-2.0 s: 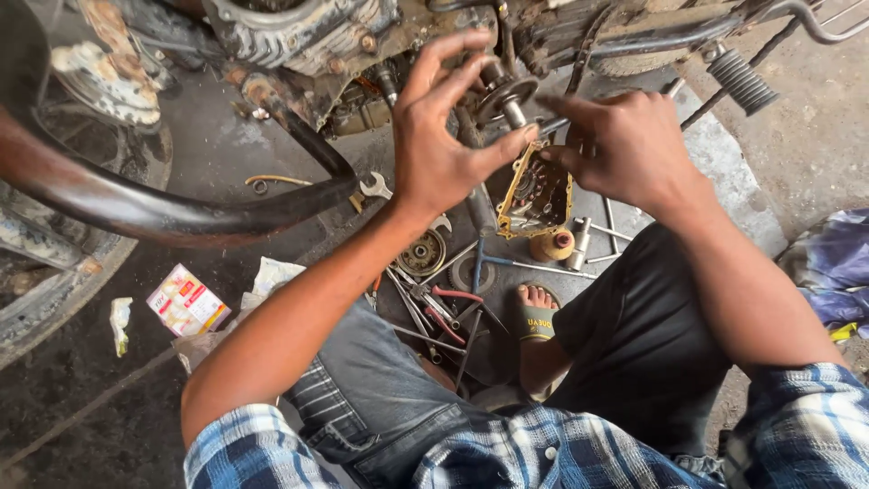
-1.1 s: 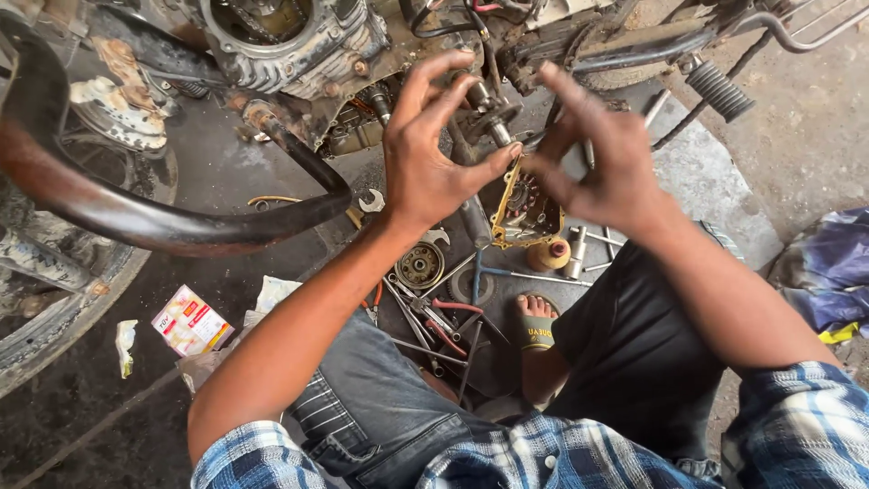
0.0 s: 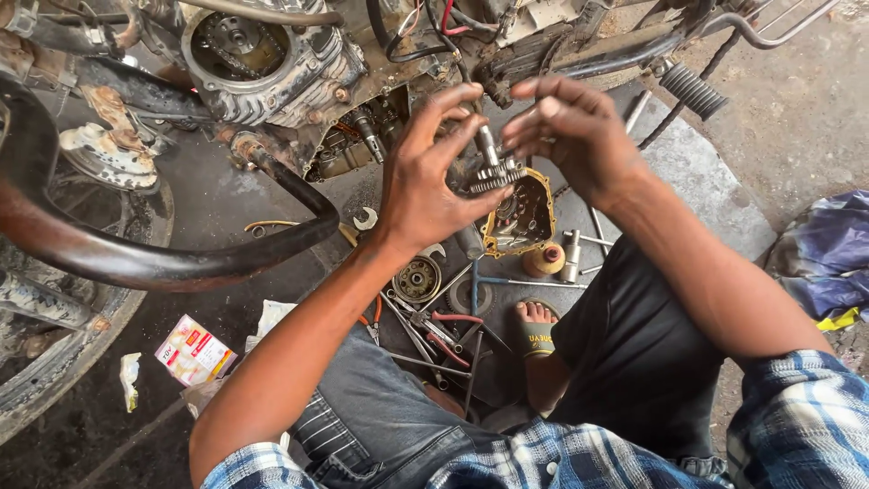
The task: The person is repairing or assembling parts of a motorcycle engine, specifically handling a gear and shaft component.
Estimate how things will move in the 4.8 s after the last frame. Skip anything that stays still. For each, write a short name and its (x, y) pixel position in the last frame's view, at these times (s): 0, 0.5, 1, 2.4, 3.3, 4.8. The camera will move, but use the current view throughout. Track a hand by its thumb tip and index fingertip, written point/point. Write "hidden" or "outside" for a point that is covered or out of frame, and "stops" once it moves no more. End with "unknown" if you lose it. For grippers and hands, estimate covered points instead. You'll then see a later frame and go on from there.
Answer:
steel gear shaft: (493, 162) (492, 164) (498, 166) (491, 160) (498, 167) (508, 179)
left hand: (506, 190)/(487, 122) (502, 186)/(484, 124) (508, 189)/(488, 121) (509, 189)/(484, 122) (511, 193)/(493, 129) (517, 205)/(507, 134)
right hand: (544, 104)/(517, 91) (536, 102)/(506, 101) (543, 104)/(483, 110) (583, 62)/(522, 76) (574, 70)/(533, 78) (513, 158)/(500, 110)

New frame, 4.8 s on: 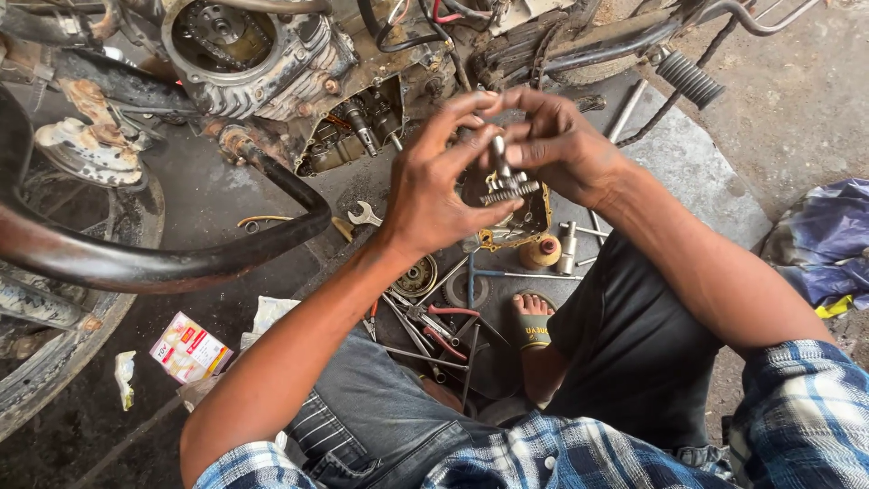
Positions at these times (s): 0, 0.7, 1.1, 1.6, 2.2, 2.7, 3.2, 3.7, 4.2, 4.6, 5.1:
steel gear shaft: (504, 175) (502, 175) (496, 163) (484, 151) (489, 177) (484, 147) (489, 162) (476, 143) (483, 148) (486, 153) (489, 156)
left hand: (514, 202)/(503, 129) (514, 206)/(501, 132) (509, 193)/(493, 126) (501, 179)/(477, 111) (510, 208)/(496, 147) (503, 181)/(479, 119) (505, 195)/(490, 128) (497, 174)/(470, 109) (501, 176)/(474, 111) (500, 184)/(482, 119) (502, 182)/(476, 113)
right hand: (509, 154)/(495, 105) (505, 150)/(494, 107) (499, 143)/(486, 114) (575, 68)/(534, 84) (500, 188)/(494, 177) (532, 148)/(527, 143) (502, 179)/(503, 160) (499, 154)/(511, 139) (516, 155)/(517, 143) (496, 167)/(508, 142) (506, 179)/(480, 143)

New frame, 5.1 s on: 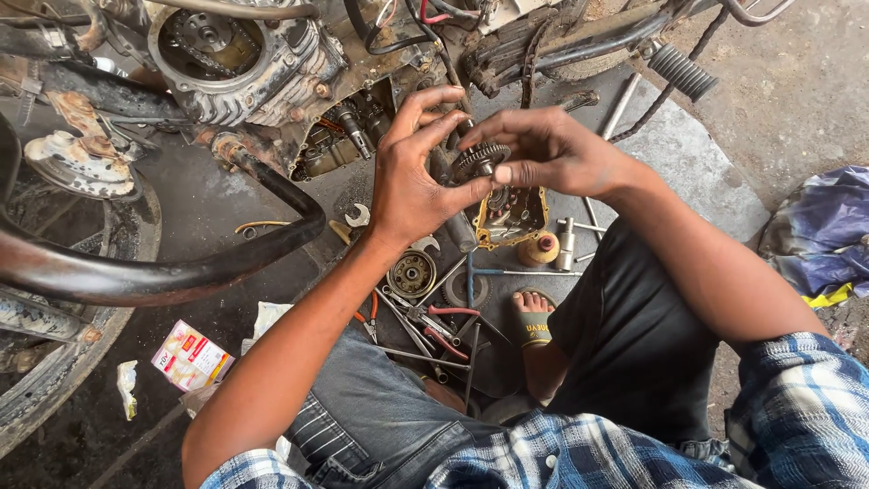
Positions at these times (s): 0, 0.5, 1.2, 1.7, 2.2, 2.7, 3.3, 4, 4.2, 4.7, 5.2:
left hand: (492, 181)/(464, 112) (497, 185)/(473, 119) (503, 188)/(478, 114) (506, 190)/(484, 114) (505, 187)/(484, 111) (499, 183)/(478, 107) (497, 193)/(476, 114) (499, 194)/(482, 127) (492, 192)/(477, 119) (479, 189)/(462, 128) (493, 179)/(465, 105)
right hand: (495, 178)/(469, 142) (495, 167)/(464, 150) (502, 153)/(471, 144) (499, 146)/(478, 105) (497, 145)/(474, 105) (492, 167)/(472, 110) (512, 152)/(475, 106) (503, 159)/(482, 101) (486, 181)/(471, 122) (470, 186)/(471, 119) (508, 146)/(475, 108)

